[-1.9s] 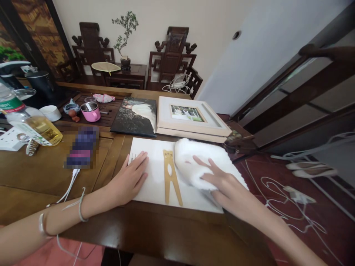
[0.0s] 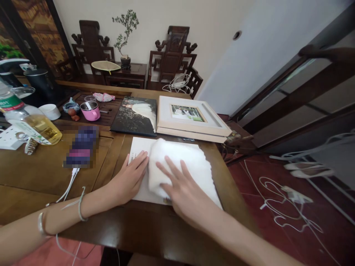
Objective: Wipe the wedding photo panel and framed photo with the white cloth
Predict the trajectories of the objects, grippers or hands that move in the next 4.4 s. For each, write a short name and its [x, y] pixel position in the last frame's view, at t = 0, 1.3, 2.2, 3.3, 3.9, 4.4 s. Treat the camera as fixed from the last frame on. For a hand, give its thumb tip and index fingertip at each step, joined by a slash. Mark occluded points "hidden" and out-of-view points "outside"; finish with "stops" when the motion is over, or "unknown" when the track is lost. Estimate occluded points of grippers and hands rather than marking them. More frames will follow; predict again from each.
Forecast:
white fluffy cloth: [180, 168] [181, 164] [212, 192] [212, 220] [161, 181] [214, 180]
small white wedding photo panel with stand: [169, 171] [169, 171] [169, 171] [169, 171] [176, 171] [169, 172]
left hand: [142, 173]/[152, 159] [145, 172]/[153, 162] [145, 174]/[152, 163] [145, 173]/[152, 163] [135, 151]/[139, 141] [136, 145]/[135, 138]
right hand: [173, 192]/[159, 188] [202, 193]/[179, 190] [226, 223]/[212, 227] [233, 258]/[219, 262] [179, 212]/[159, 218] [232, 215]/[212, 211]

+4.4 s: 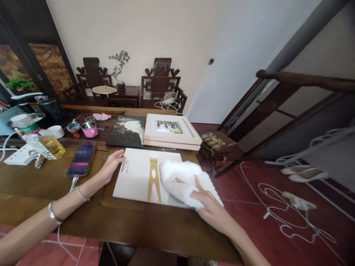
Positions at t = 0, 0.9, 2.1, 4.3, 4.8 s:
white fluffy cloth: [187, 182] [191, 189] [182, 198] [176, 197] [176, 197]
small white wedding photo panel with stand: [150, 176] [168, 194] [101, 203] hidden [122, 136]
left hand: [127, 157]/[127, 151] [118, 208]/[126, 183] [94, 230]/[83, 206] unknown
right hand: [201, 209]/[186, 207] [199, 226]/[205, 231] [166, 203]/[165, 205] unknown

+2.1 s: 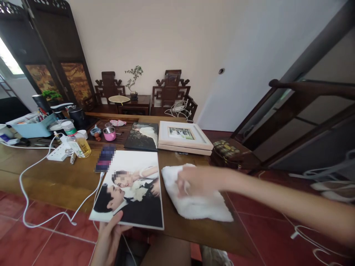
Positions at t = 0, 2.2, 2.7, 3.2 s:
small white wedding photo panel with stand: [131, 188] hidden [146, 137] [155, 139]

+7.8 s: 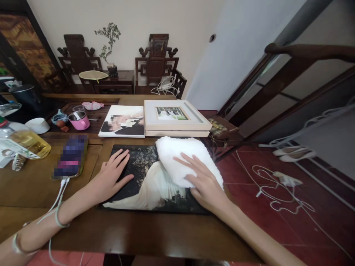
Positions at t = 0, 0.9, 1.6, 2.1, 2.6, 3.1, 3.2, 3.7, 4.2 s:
white fluffy cloth: [186, 160] [199, 212] [209, 215] [183, 151] [182, 151] [180, 152] [186, 165] [183, 167] [190, 197]
left hand: [132, 175]/[132, 156] [125, 166]/[129, 152] stops
right hand: [198, 184]/[185, 186] [210, 236]/[211, 256] [218, 236]/[208, 249] [200, 171]/[177, 169] unknown

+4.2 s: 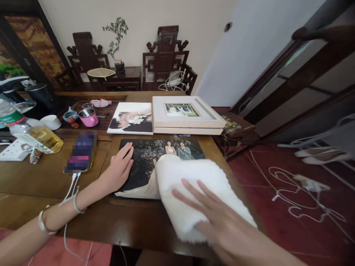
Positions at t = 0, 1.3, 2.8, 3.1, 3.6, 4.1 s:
white fluffy cloth: [200, 196] [166, 145] [163, 148] [138, 139] [200, 150] [200, 164]
left hand: [132, 160]/[136, 148] [130, 161]/[136, 148] [133, 161]/[140, 152] [133, 161]/[141, 154] [133, 162]/[138, 150] [132, 161]/[137, 150]
right hand: [208, 220]/[197, 229] [170, 166]/[152, 161] [172, 167]/[156, 167] [140, 149]/[132, 153] [213, 175]/[204, 177] [216, 189]/[206, 193]

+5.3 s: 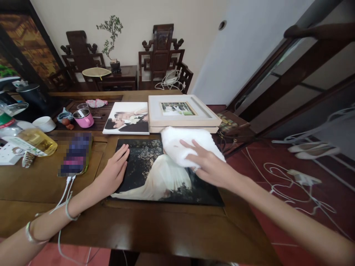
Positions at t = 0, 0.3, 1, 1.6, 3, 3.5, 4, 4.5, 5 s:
white fluffy cloth: [189, 146] [193, 205] [178, 183] [163, 143] [169, 171] [137, 139] [198, 154] [191, 152] [196, 191]
right hand: [198, 167]/[184, 168] [203, 234]/[204, 251] [185, 210]/[173, 215] [165, 163]/[151, 160] [180, 196]/[164, 200] [134, 147]/[132, 151] [203, 178]/[200, 183] [200, 175]/[191, 177] [208, 218]/[210, 233]

